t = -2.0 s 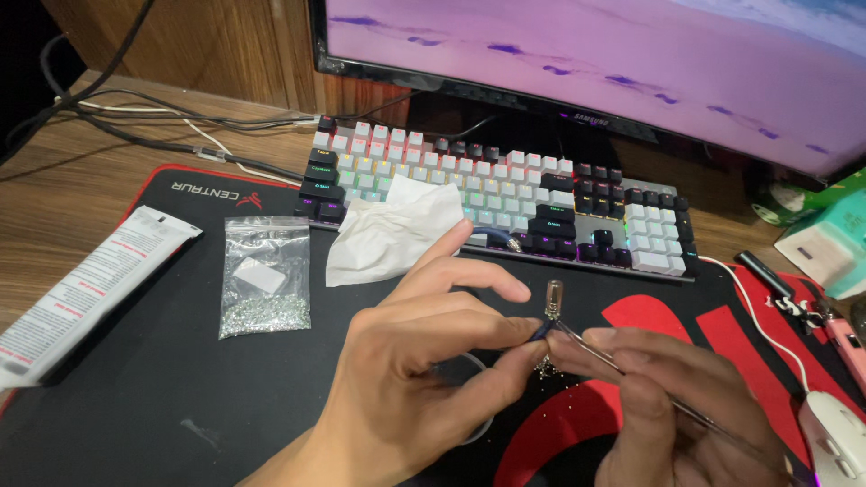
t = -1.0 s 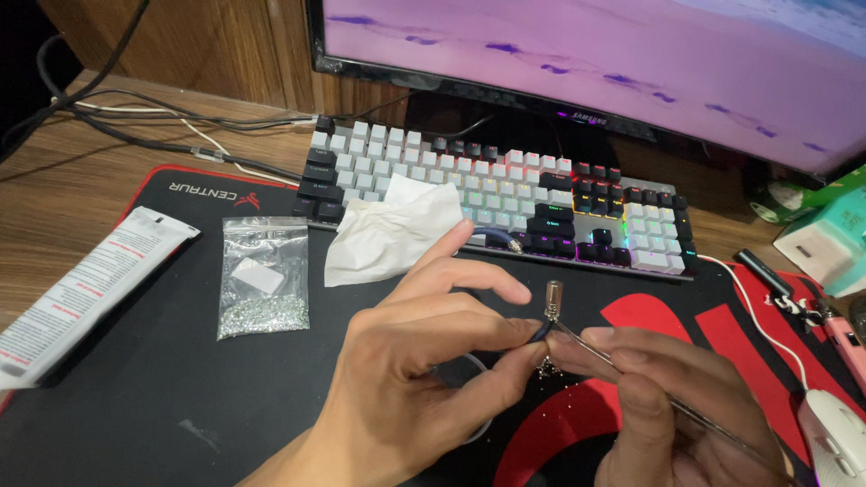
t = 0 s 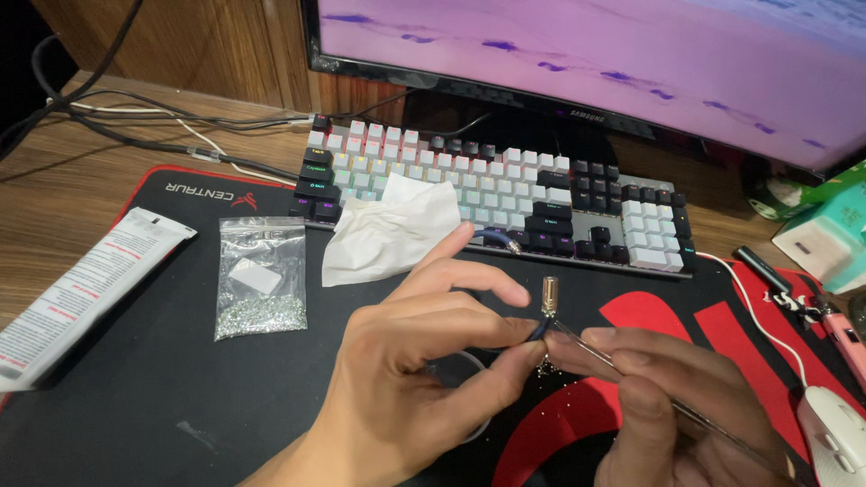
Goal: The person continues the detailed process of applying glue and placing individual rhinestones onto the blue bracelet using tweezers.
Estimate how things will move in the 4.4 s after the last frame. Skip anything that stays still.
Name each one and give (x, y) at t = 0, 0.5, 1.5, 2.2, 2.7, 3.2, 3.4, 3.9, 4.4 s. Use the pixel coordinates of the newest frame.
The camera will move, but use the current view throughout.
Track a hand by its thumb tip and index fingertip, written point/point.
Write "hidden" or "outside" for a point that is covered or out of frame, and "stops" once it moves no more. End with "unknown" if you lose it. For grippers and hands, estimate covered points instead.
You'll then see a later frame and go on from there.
blue cord bracelet with metal clasp: (540, 329) (543, 330) (542, 331) (541, 330) (543, 333) (542, 331) (541, 332) (542, 332) (538, 309)
curved metal tweezers: (670, 399) (670, 403) (669, 401) (669, 401) (672, 405) (666, 402) (665, 401) (665, 400) (717, 408)
left hand: (536, 348)/(526, 353) (539, 348)/(528, 357) (538, 352)/(526, 359) (538, 350)/(532, 354) (537, 352)/(533, 355) (537, 352)/(533, 355) (535, 353)/(533, 351) (537, 354)/(534, 356) (535, 346)/(535, 319)
right hand: (637, 352)/(614, 370) (638, 361)/(619, 366) (640, 359)/(623, 363) (639, 359)/(615, 355) (642, 363)/(627, 368) (637, 360)/(619, 357) (637, 362)/(621, 357) (634, 356)/(615, 358) (697, 367)/(671, 357)

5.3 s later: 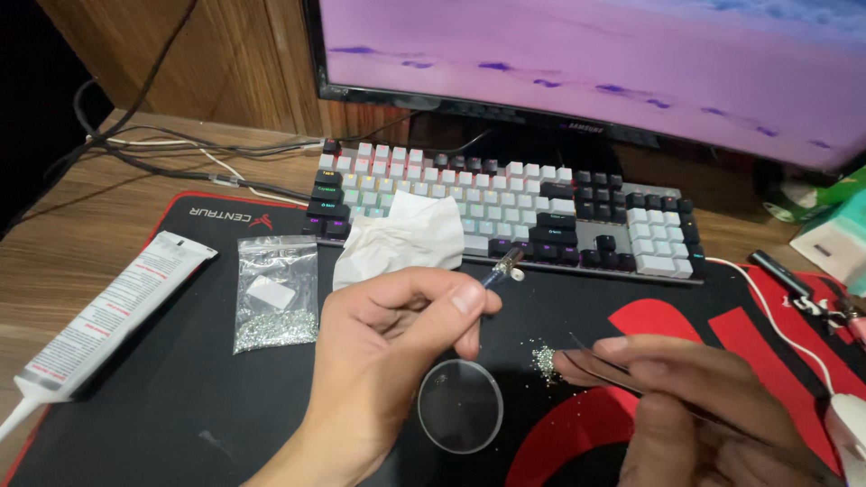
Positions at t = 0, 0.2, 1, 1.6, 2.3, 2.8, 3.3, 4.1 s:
blue cord bracelet with metal clasp: (491, 280) (482, 272) (530, 345) (510, 307) (593, 289) (585, 285) (583, 284) (581, 291)
curved metal tweezers: (687, 410) (684, 408) (680, 426) (783, 347) (749, 330) (737, 318) (719, 330) (715, 339)
left hand: (473, 291)/(492, 311) (458, 286)/(488, 301) (529, 356)/(519, 358) (510, 325)/(496, 309) (589, 305)/(582, 300) (583, 304)/(586, 289) (578, 305)/(569, 308) (581, 313)/(566, 312)
right hand: (666, 363)/(630, 372) (673, 377)/(654, 361) (678, 442)/(634, 391) (765, 329)/(738, 302) (718, 312)/(681, 295) (710, 301)/(677, 289) (694, 312)/(656, 296) (687, 323)/(661, 308)

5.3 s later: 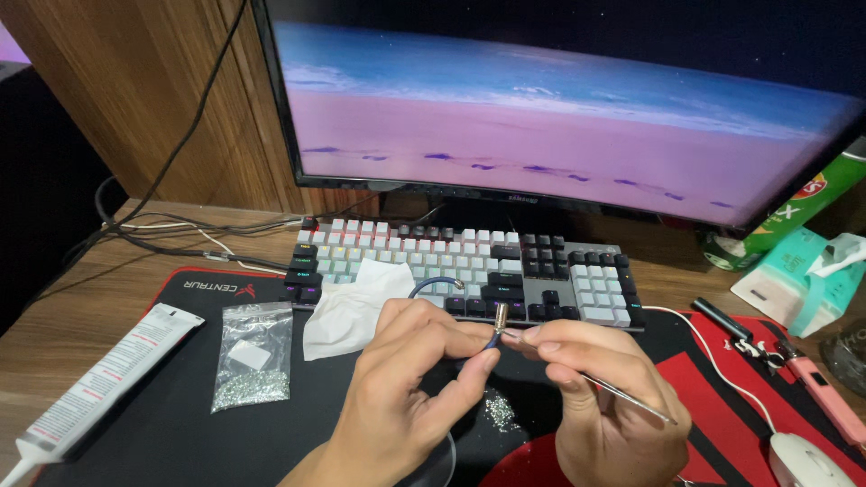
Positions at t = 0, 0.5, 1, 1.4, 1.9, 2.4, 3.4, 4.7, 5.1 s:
blue cord bracelet with metal clasp: (494, 340) (494, 341) (410, 262) (415, 266) (418, 261) (410, 267) (432, 269) (436, 279) (438, 279)
curved metal tweezers: (590, 377) (591, 377) (632, 336) (618, 332) (626, 328) (604, 372) (579, 435) (567, 435) (570, 437)
left hand: (492, 359)/(489, 358) (494, 360)/(486, 360) (484, 340)/(472, 335) (480, 339)/(471, 344) (489, 339)/(473, 341) (464, 318)/(457, 319) (452, 312)/(446, 322) (462, 323)/(457, 330) (467, 324)/(458, 333)
right hand: (560, 363)/(550, 354) (561, 362)/(552, 353) (622, 320)/(597, 318) (605, 320)/(589, 314) (608, 314)/(591, 304) (573, 362)/(554, 362) (562, 427)/(563, 451) (552, 432)/(549, 437) (556, 431)/(550, 440)

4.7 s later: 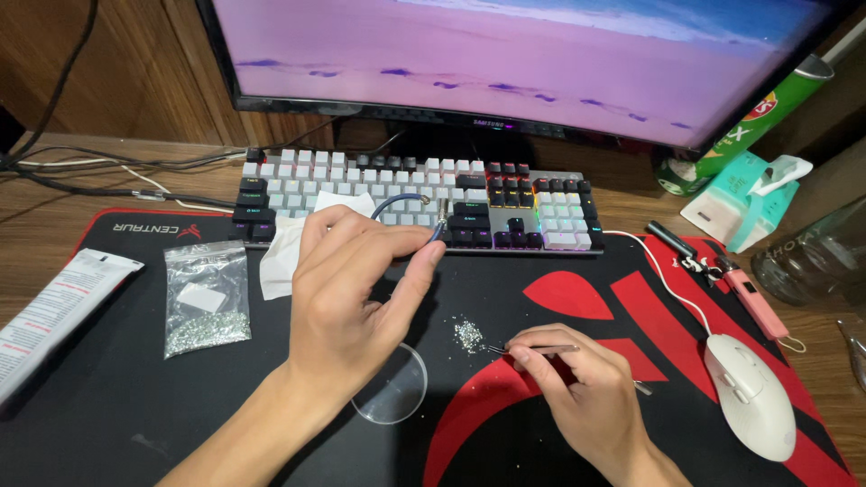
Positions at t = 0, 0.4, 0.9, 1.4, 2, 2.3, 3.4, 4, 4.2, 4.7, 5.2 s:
blue cord bracelet with metal clasp: (403, 198) (405, 198) (405, 199) (405, 199) (400, 195) (372, 177) (351, 175) stops
curved metal tweezers: (533, 349) (536, 351) (532, 356) (531, 357) (530, 359) (428, 345) (404, 356) stops
left hand: (433, 243)/(427, 251) (437, 244)/(428, 253) (439, 245)/(430, 254) (438, 246)/(430, 253) (433, 240)/(424, 250) (390, 203)/(387, 217) (382, 202)/(381, 213) stops
right hand: (520, 347)/(516, 352) (523, 347)/(518, 356) (518, 355)/(511, 359) (516, 357)/(509, 361) (516, 357)/(504, 367) (408, 347)/(411, 356) (383, 359)/(386, 362) (393, 358)/(393, 360) (391, 359)/(390, 363) stops

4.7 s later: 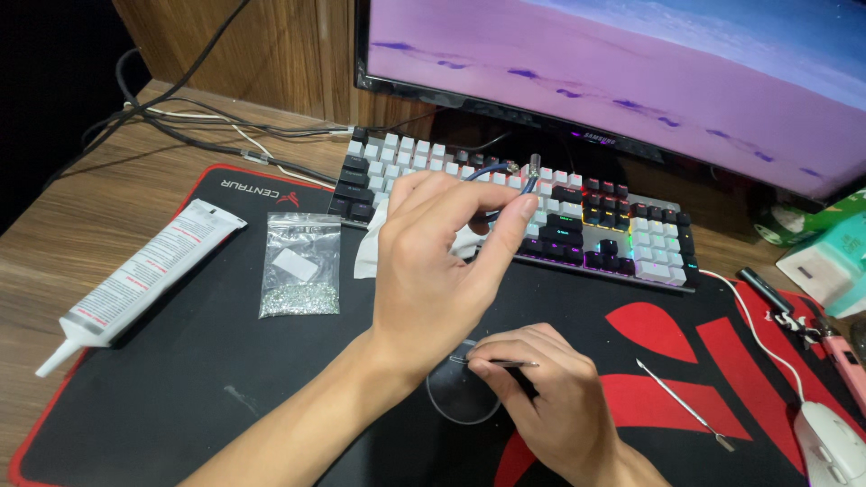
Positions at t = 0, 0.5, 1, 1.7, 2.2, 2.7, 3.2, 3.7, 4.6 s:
blue cord bracelet with metal clasp: (499, 168) (502, 168) (501, 169) (501, 170) (501, 170) (500, 168) (584, 233) (618, 265) (624, 274)
curved metal tweezers: (495, 363) (494, 362) (496, 365) (494, 364) (500, 365) (529, 361) (770, 326) (750, 357) (753, 368)
left hand: (527, 203)/(524, 215) (529, 204)/(526, 216) (527, 204)/(524, 216) (529, 205)/(525, 217) (528, 205)/(525, 217) (527, 203)/(522, 212) (579, 254)/(582, 246) (613, 287)/(628, 288) (622, 296)/(636, 287)
right hand: (477, 360)/(473, 362) (476, 360)/(472, 362) (478, 363)/(473, 363) (475, 363)/(471, 362) (479, 366)/(476, 363) (513, 355)/(496, 369) (738, 277)/(706, 280) (736, 334)/(712, 327) (732, 340)/(705, 327)

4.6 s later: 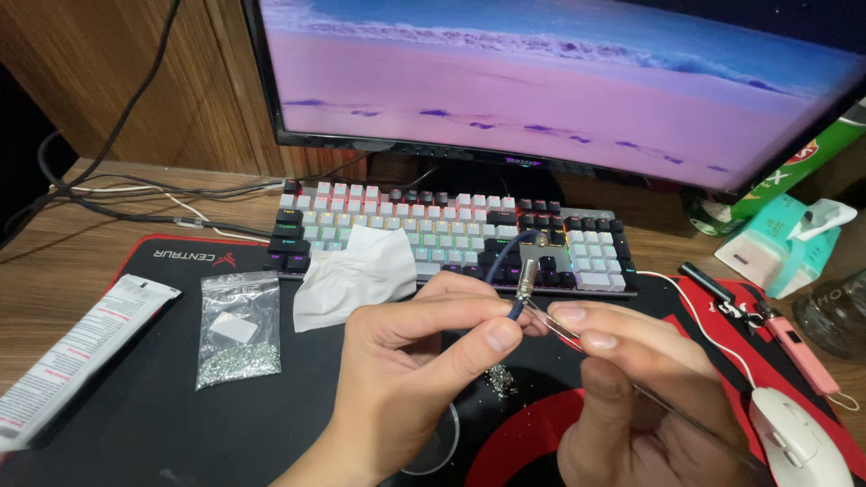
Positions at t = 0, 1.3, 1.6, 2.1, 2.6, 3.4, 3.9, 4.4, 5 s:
curved metal tweezers: (633, 386) (633, 374) (634, 364) (637, 351) (628, 340) (644, 348) (617, 381) (624, 380) (615, 386)
right hand: (609, 361)/(593, 348) (613, 353)/(608, 334) (615, 342)/(604, 326) (613, 331)/(603, 317) (607, 327)/(589, 314) (629, 333)/(608, 318) (620, 365)/(594, 359) (614, 363)/(593, 351) (608, 365)/(586, 355)

